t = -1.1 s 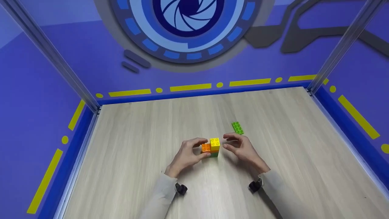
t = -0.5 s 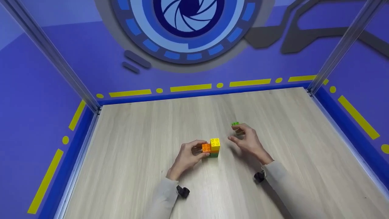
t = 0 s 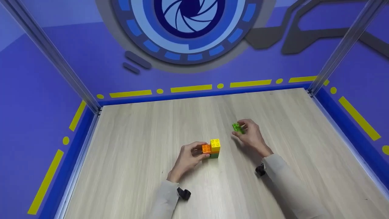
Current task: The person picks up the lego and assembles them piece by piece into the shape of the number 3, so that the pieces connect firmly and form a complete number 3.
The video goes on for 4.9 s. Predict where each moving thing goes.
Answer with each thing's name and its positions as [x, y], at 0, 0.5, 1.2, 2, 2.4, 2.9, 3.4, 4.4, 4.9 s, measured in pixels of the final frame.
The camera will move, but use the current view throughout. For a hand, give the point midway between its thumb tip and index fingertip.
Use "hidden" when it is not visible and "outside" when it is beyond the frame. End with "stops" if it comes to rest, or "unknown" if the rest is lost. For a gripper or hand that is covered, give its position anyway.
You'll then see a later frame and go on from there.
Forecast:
lime green flat lego plate: [238, 128] [238, 128] [238, 127] [223, 126] [217, 131] [212, 137] [210, 141] stops
right hand: [237, 130] [239, 131] [240, 130] [226, 130] [220, 134] [216, 141] [214, 144] stops

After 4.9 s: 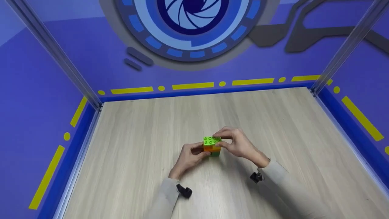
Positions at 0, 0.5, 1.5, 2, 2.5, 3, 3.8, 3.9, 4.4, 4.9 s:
lime green flat lego plate: [212, 141] [212, 141] [212, 141] [213, 141] [212, 137] [212, 128] [211, 120] [211, 119] [209, 122] [210, 124]
yellow, orange and green lego assembly: [214, 149] [214, 149] [213, 149] [213, 149] [214, 148] [214, 142] [214, 135] stops
left hand: [212, 149] [212, 149] [212, 150] [212, 150] [212, 148] [209, 143] [209, 136] stops
right hand: [216, 143] [217, 143] [218, 144] [219, 147] [219, 147] [220, 141] [220, 133] stops

